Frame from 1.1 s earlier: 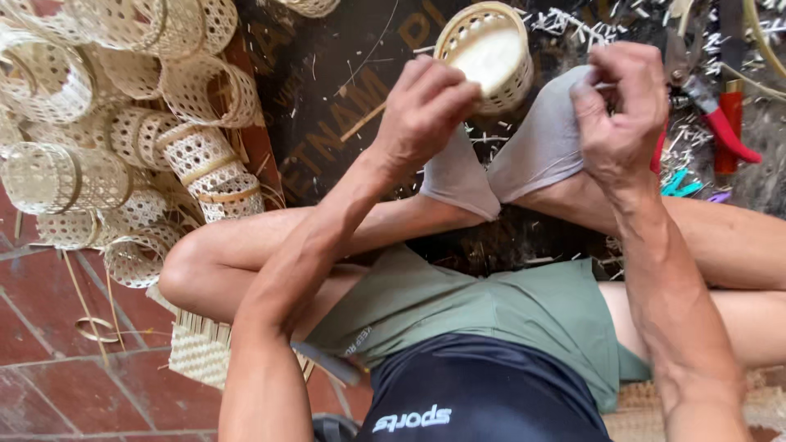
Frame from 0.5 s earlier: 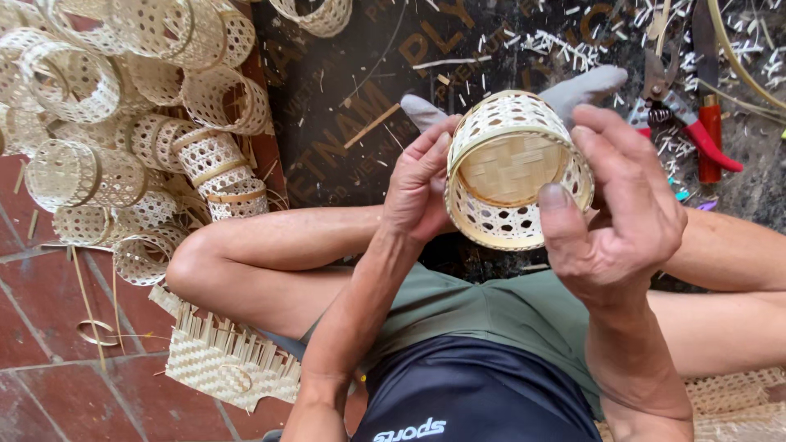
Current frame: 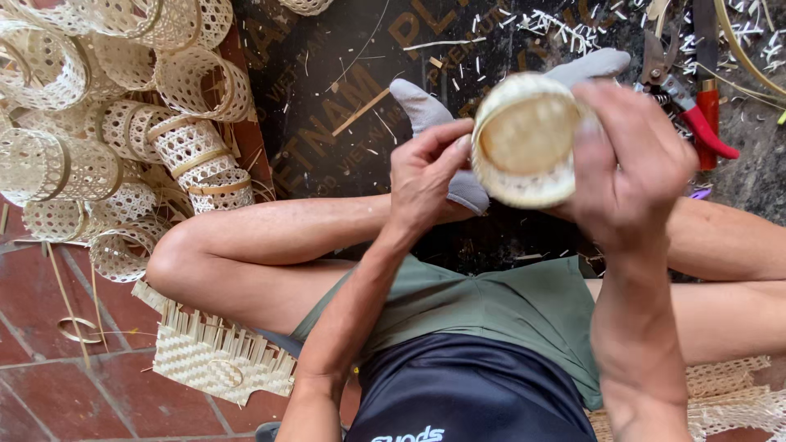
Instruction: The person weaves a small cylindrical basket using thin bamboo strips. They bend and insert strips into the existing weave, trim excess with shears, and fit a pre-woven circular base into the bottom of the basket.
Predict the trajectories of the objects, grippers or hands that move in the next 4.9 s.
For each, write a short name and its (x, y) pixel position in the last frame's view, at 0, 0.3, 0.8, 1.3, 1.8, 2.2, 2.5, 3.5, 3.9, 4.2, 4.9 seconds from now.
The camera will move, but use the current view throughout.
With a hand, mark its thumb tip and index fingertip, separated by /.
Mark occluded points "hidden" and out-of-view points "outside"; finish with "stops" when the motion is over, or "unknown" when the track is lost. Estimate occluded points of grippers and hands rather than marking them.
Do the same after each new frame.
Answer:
small cylindrical woven bamboo basket: (528, 140) (480, 97) (495, 100) (481, 100) (481, 104) (484, 102) (485, 107) (482, 92) (502, 117) (474, 136) (493, 157)
left hand: (460, 139)/(465, 119) (462, 140)/(471, 112) (485, 158)/(502, 132) (482, 156)/(503, 132) (487, 159)/(505, 136) (504, 156)/(513, 137) (463, 103)/(455, 79) (469, 83)/(472, 74) (475, 115)/(463, 96) (464, 181)/(453, 181) (458, 182)/(455, 164)
right hand: (578, 118)/(578, 90) (493, 59)/(493, 47) (615, 99)/(615, 90) (504, 90)/(502, 84) (501, 100)/(507, 89) (506, 98)/(491, 80) (502, 112)/(501, 106) (471, 115)/(482, 106) (549, 101)/(559, 82) (463, 104)/(453, 100) (556, 155)/(562, 145)

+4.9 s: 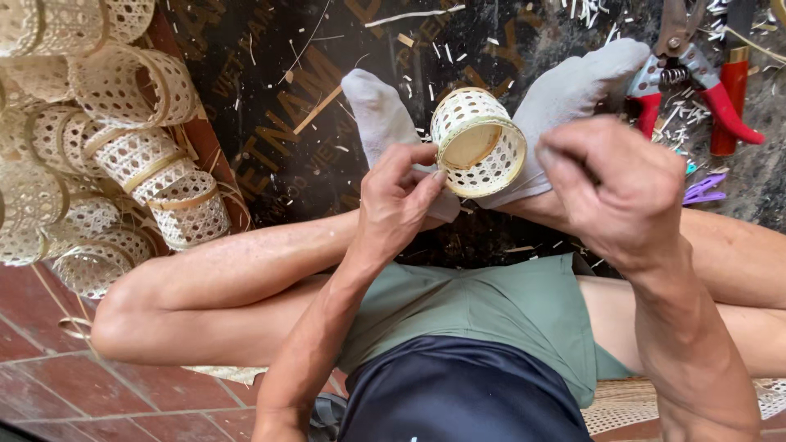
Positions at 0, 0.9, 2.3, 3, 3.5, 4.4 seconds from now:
small cylindrical woven bamboo basket: (478, 142) (467, 125) (469, 90) (481, 90) (481, 84) (492, 82)
knife with red-orange handle: (736, 66) (736, 66) outside outside (541, 110) (555, 102)
left hand: (439, 174)/(435, 152) (428, 150)/(431, 127) (466, 140)/(466, 135) (460, 139)/(462, 131) (474, 119)/(462, 127) (480, 116)/(466, 123)
right hand: (547, 153)/(553, 144) (433, 158)/(447, 152) (742, 13)/(766, 13) outside (531, 107)/(540, 100) (532, 94)/(546, 97)

